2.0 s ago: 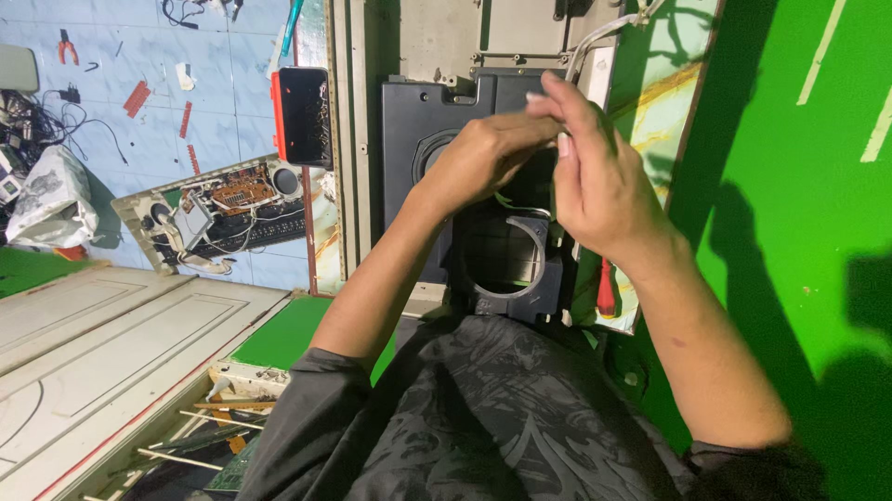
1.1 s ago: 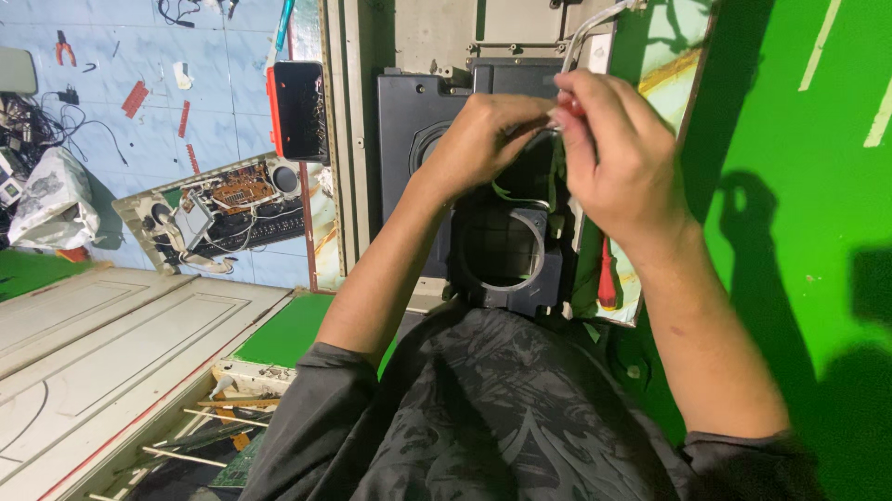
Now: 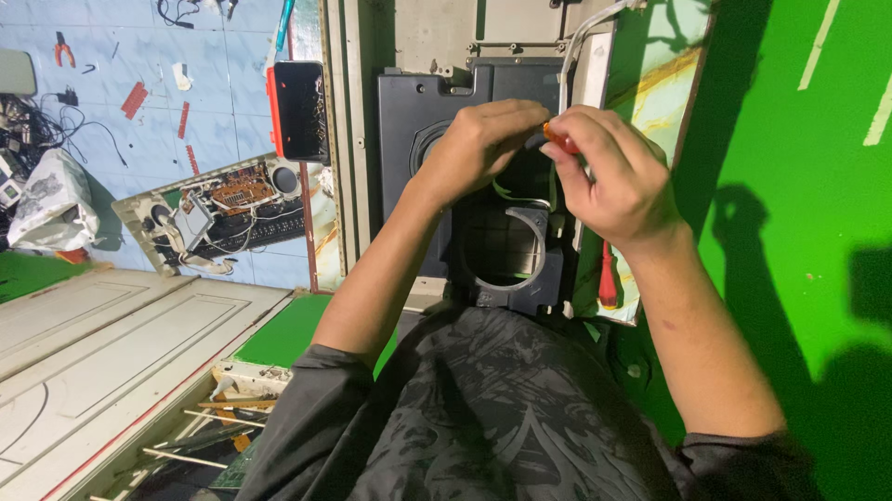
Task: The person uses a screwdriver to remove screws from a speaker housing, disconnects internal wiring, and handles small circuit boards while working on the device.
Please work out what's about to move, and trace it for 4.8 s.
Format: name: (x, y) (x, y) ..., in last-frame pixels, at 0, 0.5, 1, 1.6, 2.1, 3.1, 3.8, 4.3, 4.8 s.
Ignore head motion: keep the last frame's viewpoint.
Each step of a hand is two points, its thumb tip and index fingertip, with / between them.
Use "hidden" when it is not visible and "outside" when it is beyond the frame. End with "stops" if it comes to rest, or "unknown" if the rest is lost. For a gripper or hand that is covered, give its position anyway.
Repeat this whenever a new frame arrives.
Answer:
orange-handled screwdriver: (553, 135) (470, 73) (448, 76) (449, 77) (485, 139) (260, 330) (201, 184) (240, 117) (343, 233)
left hand: (523, 143)/(544, 112) (451, 98)/(447, 92) (432, 94)/(428, 88) (432, 94)/(428, 96) (469, 158)/(464, 137) (270, 367)/(282, 354) (208, 230)/(228, 228) (243, 128)/(254, 134) (292, 256)/(304, 250)
right hand: (547, 138)/(559, 117) (521, 125)/(522, 119) (527, 124)/(526, 123) (516, 121)/(522, 117) (509, 173)/(519, 165) (301, 365)/(296, 343) (247, 233)/(247, 217) (302, 142)/(310, 120) (329, 228)/(326, 219)

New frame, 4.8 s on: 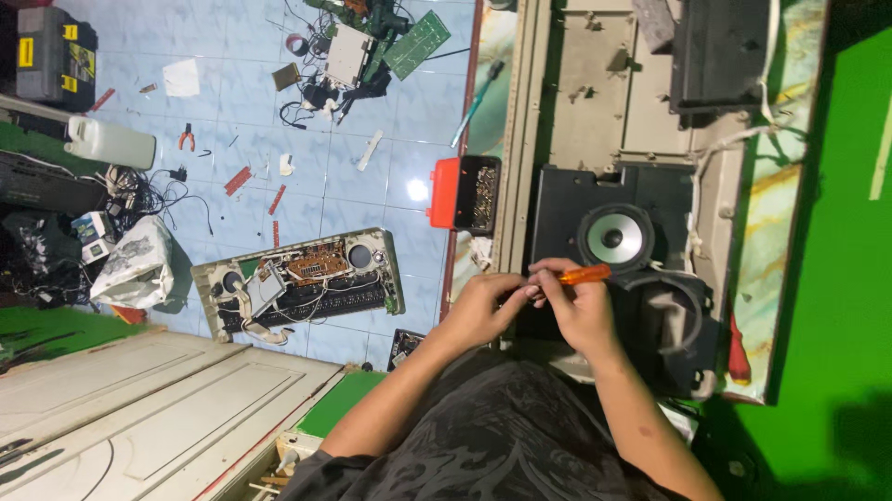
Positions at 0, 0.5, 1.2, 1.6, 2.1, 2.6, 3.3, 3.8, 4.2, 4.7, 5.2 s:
orange-handled screwdriver: (564, 277) (721, 355) (871, 370) outside (809, 352) (790, 340) (771, 352) (778, 360) (777, 363) (790, 356) (798, 341)
left hand: (529, 292)/(530, 290) (637, 351)/(626, 345) (732, 347)/(723, 337) (685, 285)/(695, 266) (683, 241)/(701, 229) (685, 245)/(692, 242) (676, 239)/(699, 229) (671, 298)/(669, 257) (651, 304)/(668, 261) stops
right hand: (545, 275)/(535, 268) (714, 350)/(699, 337) (866, 367)/(850, 353) (881, 344)/(884, 335) (790, 347)/(803, 338) (777, 334)/(791, 324) (754, 343)/(766, 336) (763, 348)/(775, 342) (753, 343)/(769, 340) (773, 342)/(783, 341) (786, 327)/(793, 325)

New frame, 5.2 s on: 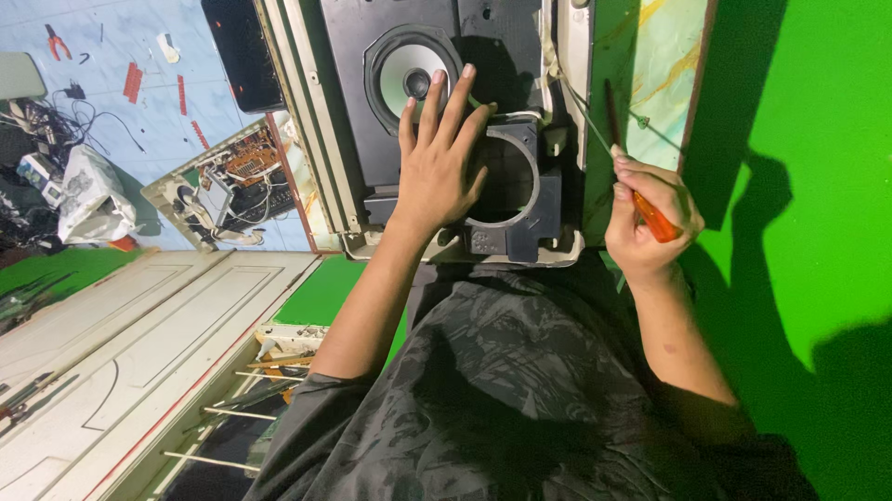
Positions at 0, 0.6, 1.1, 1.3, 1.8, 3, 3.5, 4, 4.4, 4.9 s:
orange-handled screwdriver: (634, 193) (654, 188) (640, 192) (636, 200) (639, 204) (663, 212) (639, 159) (641, 145) (640, 104) (620, 84)
left hand: (482, 168)/(486, 106) (483, 169)/(485, 107) (506, 115)/(518, 75) (531, 56)/(552, 12) (520, 68)/(545, 60) (524, 76)/(548, 70) (517, 76)/(544, 51) (517, 75)/(545, 54) (510, 86)/(543, 57) (573, 89)/(582, 75)
right hand: (623, 174)/(630, 172) (646, 172)/(651, 170) (631, 180)/(637, 175) (623, 184)/(633, 179) (627, 188)/(638, 182) (650, 194)/(660, 189) (625, 145)/(634, 138) (627, 134)/(636, 122) (629, 97)/(636, 89) (596, 74)/(602, 65)

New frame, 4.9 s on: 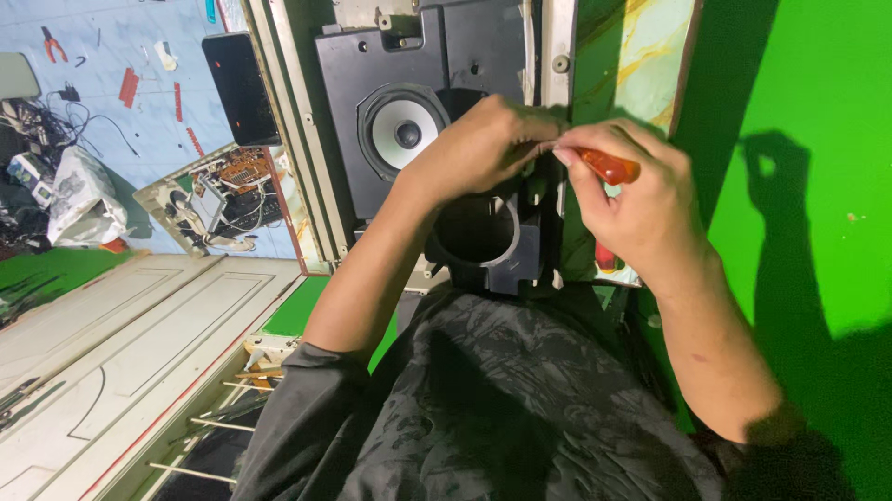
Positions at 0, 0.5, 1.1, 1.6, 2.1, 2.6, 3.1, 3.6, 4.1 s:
orange-handled screwdriver: (588, 159) (586, 139) (591, 120) (567, 121) (557, 114) (573, 117) (570, 103) (566, 89) (568, 106)
left hand: (548, 154)/(556, 142) (556, 137)/(548, 128) (563, 132)/(581, 118) (549, 125)/(547, 117) (542, 131)/(545, 113) (539, 132)/(559, 110) (527, 144)/(530, 135) (543, 120)/(544, 113) (537, 132)/(544, 115)
right hand: (564, 154)/(569, 147) (574, 147)/(585, 135) (606, 116)/(597, 92) (568, 130)/(576, 123) (571, 128)/(571, 89) (568, 134)/(577, 78) (564, 144)/(553, 130) (574, 119)/(592, 105) (577, 116)/(586, 104)

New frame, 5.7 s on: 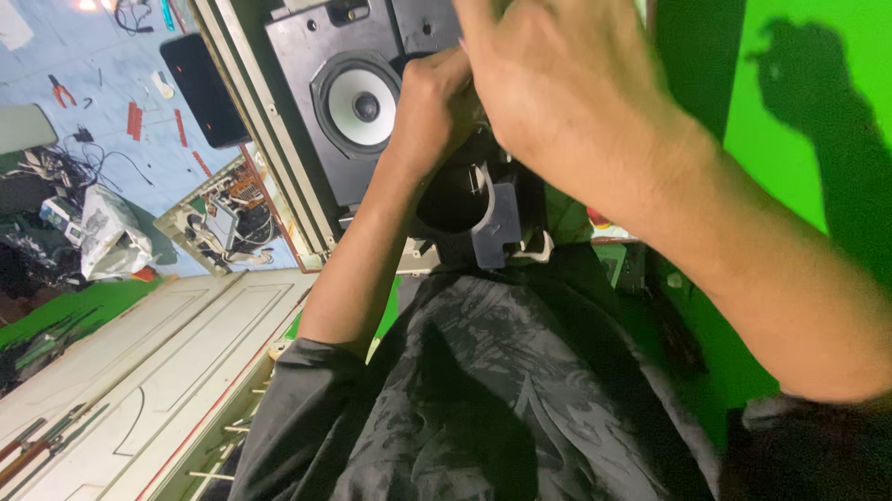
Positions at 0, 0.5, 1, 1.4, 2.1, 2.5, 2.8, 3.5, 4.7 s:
orange-handled screwdriver: hidden hidden (526, 35) (509, 69) (531, 56) (518, 39) (518, 61) (527, 43) outside
left hand: (482, 89)/(487, 61) (487, 80)/(489, 62) (500, 77)/(500, 50) (504, 92)/(514, 64) (512, 74)/(510, 49) (505, 64)/(503, 36) (505, 77)/(503, 51) (491, 91)/(508, 46) (495, 47)/(456, 25)

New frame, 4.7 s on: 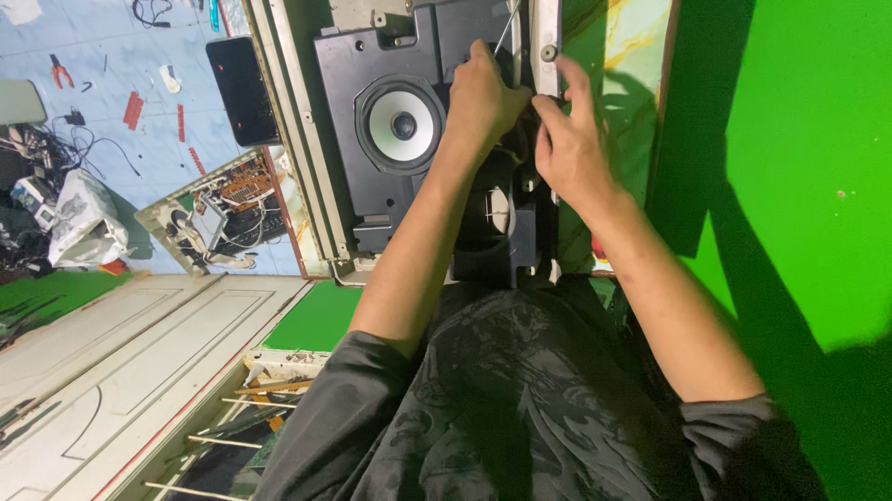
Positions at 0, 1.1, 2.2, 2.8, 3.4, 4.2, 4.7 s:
orange-handled screwdriver: (505, 31) (451, 15) (331, 194) (102, 267) (111, 105) (262, 237) (456, 306)
left hand: (523, 88)/(490, 64) (476, 49)/(471, 46) (383, 305)/(388, 304) (170, 341)/(190, 339) (165, 168)/(186, 160) (215, 270)/(227, 259) (383, 306)/(379, 298)
right hand: (541, 122)/(534, 101) (533, 101)/(530, 99) (403, 323)/(398, 306) (191, 357)/(184, 345) (152, 173)/(147, 154) (253, 238)/(254, 207) (437, 317)/(426, 289)

